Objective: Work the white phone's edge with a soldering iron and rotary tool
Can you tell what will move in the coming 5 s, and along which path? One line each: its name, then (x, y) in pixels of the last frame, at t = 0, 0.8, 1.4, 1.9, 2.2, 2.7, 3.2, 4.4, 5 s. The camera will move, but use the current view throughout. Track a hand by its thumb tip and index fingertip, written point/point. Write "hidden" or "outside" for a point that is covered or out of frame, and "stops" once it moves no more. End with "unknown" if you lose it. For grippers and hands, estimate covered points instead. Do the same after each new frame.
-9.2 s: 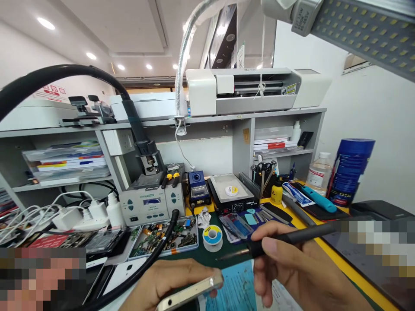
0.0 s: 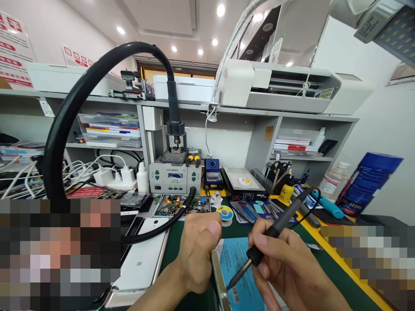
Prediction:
white phone with gold edges: (219, 282) (220, 281) (219, 281) (220, 281) (220, 281) (220, 280) (220, 280) (224, 280) (224, 270)
black soldering iron: (270, 235) (274, 240) (277, 242) (274, 245) (276, 245) (276, 246) (278, 245) (282, 242) (289, 231)
left hand: (218, 218)/(205, 247) (219, 219)/(206, 248) (219, 218)/(206, 247) (218, 218)/(206, 247) (218, 218)/(207, 247) (218, 220)/(206, 247) (218, 219)/(207, 247) (225, 217)/(212, 247) (244, 213)/(229, 249)
right hand: (253, 229)/(253, 250) (253, 230)/(261, 260) (258, 233)/(262, 258) (257, 236)/(257, 256) (259, 237)/(258, 256) (262, 241)/(259, 256) (262, 240)/(259, 255) (268, 239)/(264, 253) (272, 227)/(265, 241)

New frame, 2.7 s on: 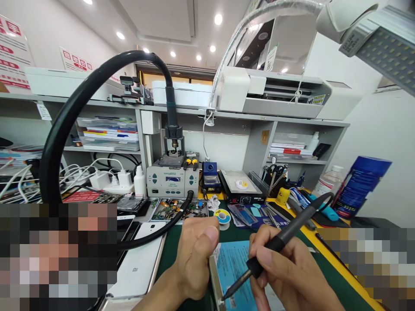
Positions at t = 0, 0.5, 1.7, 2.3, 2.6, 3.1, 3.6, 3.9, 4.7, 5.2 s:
white phone with gold edges: (216, 284) (216, 284) (220, 284) (220, 274) (217, 271) (218, 273) (219, 273) (220, 273) stops
black soldering iron: (270, 249) (272, 247) (276, 244) (282, 233) (281, 241) (277, 242) (277, 243) (279, 241) stops
left hand: (215, 223)/(202, 251) (215, 223)/(203, 251) (222, 221)/(208, 251) (240, 217)/(225, 253) (240, 215)/(224, 250) (238, 221)/(224, 253) (239, 222)/(220, 247) (237, 221)/(219, 245) (235, 222)/(222, 250) (236, 224)/(224, 254)
right hand: (257, 244)/(254, 259) (257, 243)/(255, 258) (262, 241)/(259, 256) (266, 229)/(261, 244) (264, 236)/(254, 254) (257, 239)/(254, 254) (256, 239)/(254, 256) (255, 236)/(252, 257) (259, 237)/(259, 256) (260, 237)/(262, 258)

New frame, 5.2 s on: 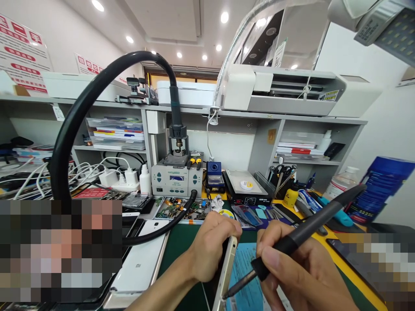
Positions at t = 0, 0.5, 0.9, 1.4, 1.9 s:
left hand: (238, 225)/(225, 256) (239, 224)/(224, 252) (239, 226)/(223, 251) (239, 225)/(224, 252) (238, 224)/(223, 248)

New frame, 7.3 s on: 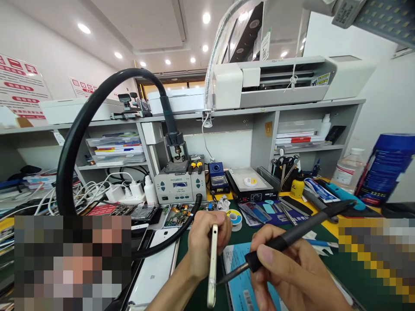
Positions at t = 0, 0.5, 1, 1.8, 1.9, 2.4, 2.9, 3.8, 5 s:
white phone with gold edges: (213, 265) (214, 266) (215, 267) (217, 267) (217, 267) (218, 267) (219, 267) (234, 266) (233, 267)
black soldering iron: (279, 245) (279, 243) (278, 245) (283, 244) (285, 242) (285, 240) (285, 239) (305, 237) (305, 239)
left hand: (223, 205)/(217, 247) (224, 205)/(217, 246) (225, 205)/(218, 247) (227, 206)/(220, 247) (227, 205)/(220, 247) (229, 207)/(221, 246) (230, 205)/(221, 246) (219, 214)/(210, 238) (219, 215)/(212, 241)
right hand: (256, 243)/(252, 256) (253, 240)/(251, 252) (253, 240)/(252, 252) (255, 242)/(254, 257) (255, 240)/(256, 256) (254, 236)/(257, 253) (253, 235)/(257, 252) (281, 235)/(287, 251) (281, 241)/(287, 256)

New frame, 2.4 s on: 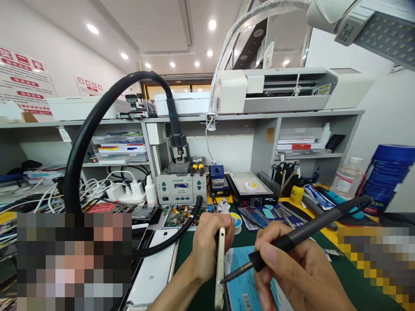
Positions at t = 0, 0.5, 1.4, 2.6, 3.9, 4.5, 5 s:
white phone with gold edges: (220, 268) (221, 268) (235, 267) (235, 269) (193, 253) (247, 293) (299, 290)
black soldering iron: (287, 243) (287, 242) (307, 241) (306, 243) (310, 216) (343, 267) (372, 254)
left hand: (232, 209)/(223, 248) (233, 208)/(223, 247) (221, 216)/(212, 240) (221, 217)/(214, 242) (208, 200)/(210, 220) (273, 252)/(257, 292) (257, 229)/(275, 239)
right hand: (258, 238)/(259, 255) (257, 237)/(259, 254) (283, 238)/(289, 255) (283, 244)/(289, 259) (284, 204)/(273, 207) (280, 260)/(271, 226) (297, 231)/(296, 216)

